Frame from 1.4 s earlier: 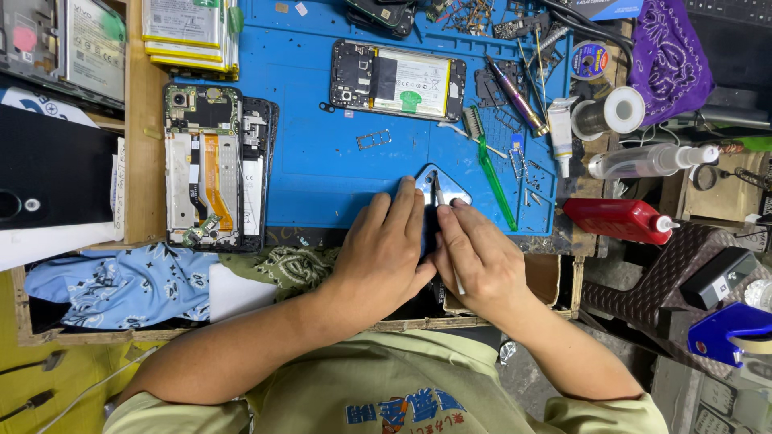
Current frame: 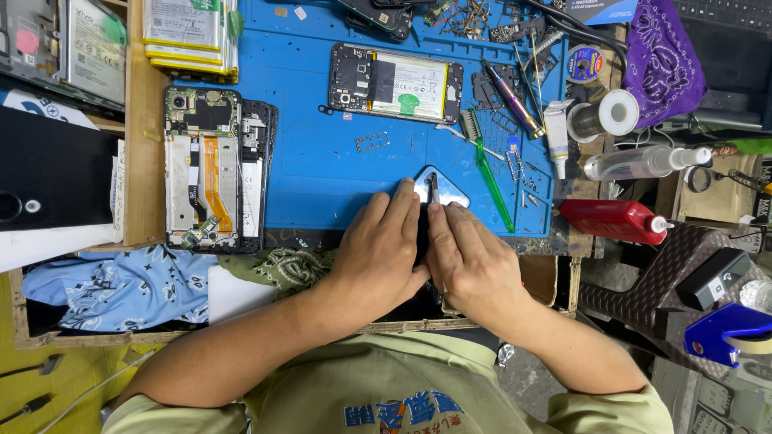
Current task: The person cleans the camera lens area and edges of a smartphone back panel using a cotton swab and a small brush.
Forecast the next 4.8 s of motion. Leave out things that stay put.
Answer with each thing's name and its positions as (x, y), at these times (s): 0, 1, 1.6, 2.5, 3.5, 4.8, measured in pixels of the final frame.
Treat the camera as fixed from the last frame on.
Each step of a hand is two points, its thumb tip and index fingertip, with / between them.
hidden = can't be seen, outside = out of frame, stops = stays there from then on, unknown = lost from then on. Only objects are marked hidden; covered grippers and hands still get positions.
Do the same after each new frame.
green toothbrush: (486, 171) (486, 171) (486, 171) (496, 159) (463, 204) (460, 209)
thin white-handled cleaning tool: (438, 205) (460, 231) (544, 211) (501, 200) (475, 257) (481, 261)
left hand: (424, 268)/(412, 197) (431, 260)/(411, 194) (419, 258)/(414, 194) (401, 250)/(410, 191) stops
right hand: (437, 240)/(436, 201) (450, 228)/(446, 201) (560, 211)/(524, 190) (497, 178)/(514, 170) (479, 258)/(469, 210) (479, 261)/(458, 217)

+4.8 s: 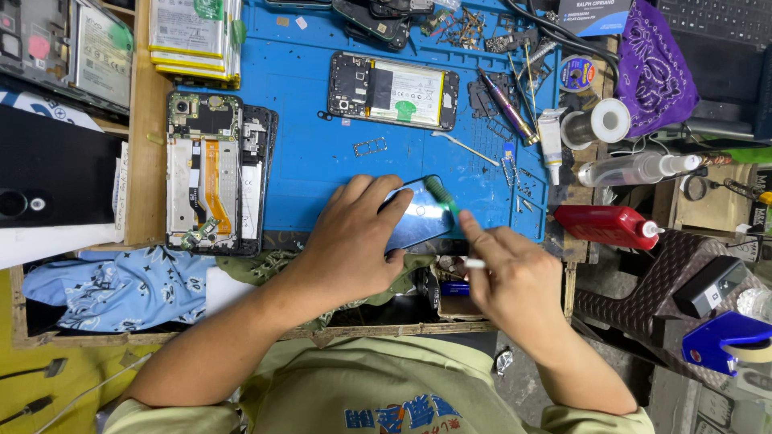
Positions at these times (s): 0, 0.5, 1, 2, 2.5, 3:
blue smartphone back panel: (413, 217) (410, 209) (403, 208) (404, 204) (404, 204) (402, 210)
green toothbrush: (456, 212) (498, 209) (476, 200) (459, 206) (484, 198) (477, 180)
thin white-handled cleaning tool: (476, 263) (522, 257) (493, 251) (477, 257) (498, 243) (502, 186)
left hand: (399, 255)/(406, 192) (385, 243)/(413, 194) (379, 236)/(408, 195) (379, 229)/(406, 189) (378, 229)/(405, 191) (396, 235)/(409, 193)
right hand: (475, 264)/(454, 220) (509, 240)/(503, 206) (488, 243)/(478, 201) (481, 245)/(467, 205) (489, 242)/(479, 201) (510, 205)/(519, 146)

